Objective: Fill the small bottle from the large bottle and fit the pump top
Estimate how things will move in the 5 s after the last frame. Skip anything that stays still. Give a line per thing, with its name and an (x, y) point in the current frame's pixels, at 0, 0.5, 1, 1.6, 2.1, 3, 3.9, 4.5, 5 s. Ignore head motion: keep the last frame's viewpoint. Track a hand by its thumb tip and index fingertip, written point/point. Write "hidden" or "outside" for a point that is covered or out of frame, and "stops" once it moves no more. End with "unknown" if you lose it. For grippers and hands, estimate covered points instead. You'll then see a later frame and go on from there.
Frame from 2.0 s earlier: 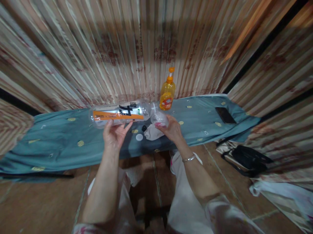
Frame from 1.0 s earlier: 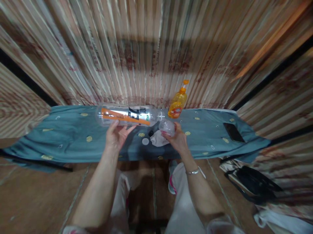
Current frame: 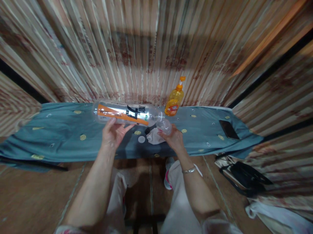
large clear bottle with orange and silver label: (126, 113) (124, 113) (120, 113) (119, 113) (118, 113) (118, 113) (121, 113) stops
left hand: (117, 117)/(116, 116) (115, 117)/(114, 117) (111, 116)/(115, 115) (120, 118)/(118, 119) (120, 118)/(117, 118) (120, 119)/(118, 117) (123, 118)/(119, 119) stops

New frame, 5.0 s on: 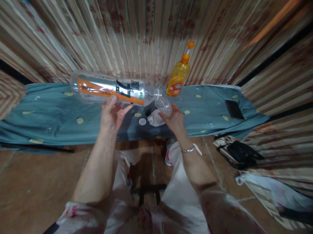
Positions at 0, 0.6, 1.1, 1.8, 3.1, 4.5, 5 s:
large clear bottle with orange and silver label: (114, 90) (116, 90) (115, 90) (114, 90) (123, 91) stops
left hand: (118, 96)/(115, 97) (119, 96)/(115, 97) (118, 96)/(116, 96) (118, 96)/(116, 94) (124, 95)/(123, 97) (123, 95)/(122, 97) (122, 96)/(120, 97)

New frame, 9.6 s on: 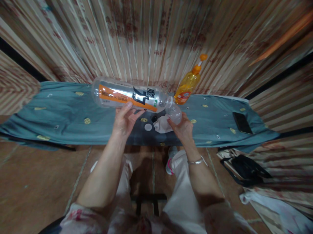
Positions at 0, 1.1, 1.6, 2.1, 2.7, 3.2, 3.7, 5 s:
left hand: (133, 103)/(130, 105) (133, 102)/(130, 104) (133, 103)/(129, 104) (133, 102)/(130, 102) (133, 102)/(130, 102) (133, 102)/(130, 102) (133, 103)/(128, 105) (130, 104)/(124, 107)

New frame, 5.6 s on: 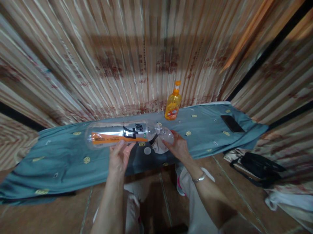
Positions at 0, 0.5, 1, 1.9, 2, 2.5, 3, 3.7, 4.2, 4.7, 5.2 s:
left hand: (125, 140)/(120, 142) (125, 139)/(120, 140) (126, 138)/(123, 140) (127, 139)/(123, 140) (126, 139)/(122, 139) (126, 138)/(123, 140) (126, 138)/(122, 138) (126, 139)/(122, 138) (125, 139)/(122, 139) (126, 139)/(123, 137) (126, 139)/(124, 137)

